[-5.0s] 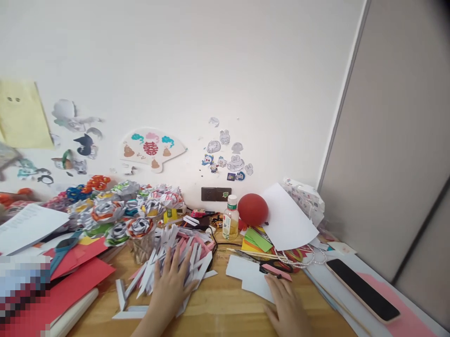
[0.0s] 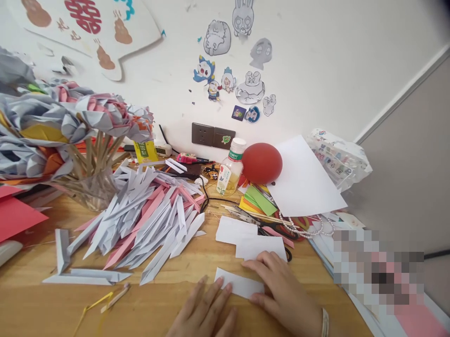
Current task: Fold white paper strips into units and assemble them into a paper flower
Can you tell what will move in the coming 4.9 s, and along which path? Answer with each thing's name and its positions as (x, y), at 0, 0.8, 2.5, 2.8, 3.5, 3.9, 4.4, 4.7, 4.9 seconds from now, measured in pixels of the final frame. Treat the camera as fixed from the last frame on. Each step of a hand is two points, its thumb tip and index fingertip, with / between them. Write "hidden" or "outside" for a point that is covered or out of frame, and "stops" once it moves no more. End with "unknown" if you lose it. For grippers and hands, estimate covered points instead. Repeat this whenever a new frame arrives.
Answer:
white paper strip: (239, 285) (233, 284) hidden hidden (221, 301) (228, 311) (231, 311) (230, 300) (231, 298)
right hand: (252, 295)/(242, 270) (250, 286)/(245, 288) unknown

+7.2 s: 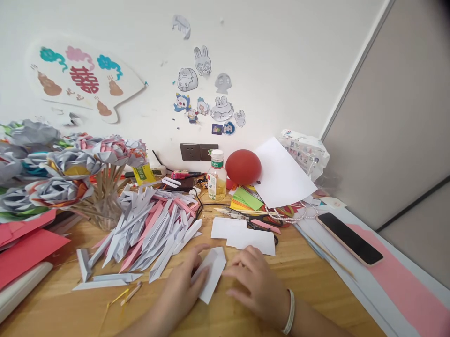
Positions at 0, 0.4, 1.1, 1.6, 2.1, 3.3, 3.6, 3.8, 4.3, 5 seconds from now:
white paper strip: (210, 273) (224, 275) (222, 275) (222, 273) (222, 273) (220, 267) (220, 268) (220, 264) (220, 262) (221, 260)
left hand: (207, 267)/(213, 252) (218, 283)/(214, 285) (220, 288)/(215, 294) (221, 284)/(215, 291) (221, 284)/(214, 290) unknown
right hand: (229, 286)/(225, 277) (230, 281)/(233, 291) (226, 294)/(231, 289) (228, 287)/(232, 286) (230, 283)/(233, 276) (236, 271)/(235, 275) (232, 271)/(238, 276) (232, 272)/(235, 277) (234, 265)/(235, 271) (234, 261)/(233, 267)

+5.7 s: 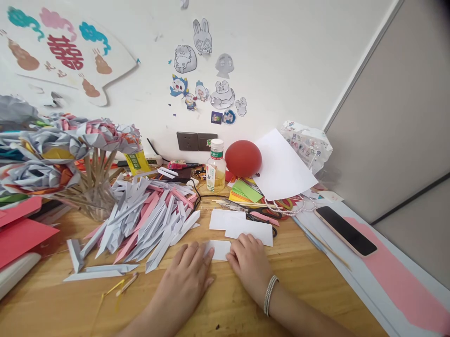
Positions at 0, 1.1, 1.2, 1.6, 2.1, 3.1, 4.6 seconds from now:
white paper strip: (219, 250) (227, 276) (221, 274) (218, 260) (216, 258) (215, 257) (215, 254)
right hand: (230, 252)/(233, 257) (226, 263)/(217, 259) (227, 261)/(218, 253) (232, 258)/(229, 250) (229, 257)/(231, 262) (229, 259)/(230, 262) (226, 251)/(231, 258)

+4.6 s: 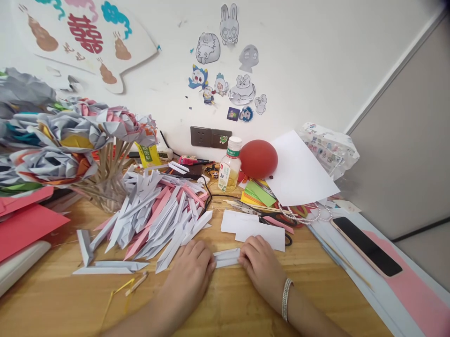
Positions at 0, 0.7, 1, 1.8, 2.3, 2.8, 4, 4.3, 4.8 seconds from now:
white paper strip: (226, 257) (227, 259) (227, 258) (229, 258) (226, 260) (222, 264) (228, 267) (226, 280) (227, 278)
left hand: (212, 258)/(211, 266) (212, 258)/(211, 267) (221, 269)/(232, 265) (204, 274)/(222, 259) (223, 273)/(225, 272) (211, 257)/(211, 265) (220, 270)/(219, 277) (223, 276)/(230, 277) (222, 279)/(231, 289)
right hand: (238, 255)/(243, 263) (242, 258)/(243, 266) (242, 258)/(242, 263) (244, 257)/(244, 255) (235, 258)/(236, 267) (231, 261)/(226, 257) (236, 263)/(236, 271) (234, 281)/(234, 281) (240, 268)/(231, 277)

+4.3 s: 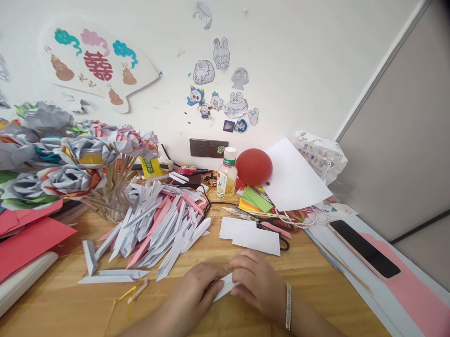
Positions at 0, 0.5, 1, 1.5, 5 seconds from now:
white paper strip: (225, 286) (226, 283) (222, 276) (227, 277) hidden
left hand: (222, 282)/(229, 283) (221, 284)/(229, 294) (217, 274)/(225, 274) (227, 282)/(223, 279) (195, 253)/(200, 222)
right hand: (232, 285)/(232, 286) (238, 273)/(230, 283) (242, 279)/(229, 281) (237, 278)/(230, 266) (255, 248)/(248, 230)

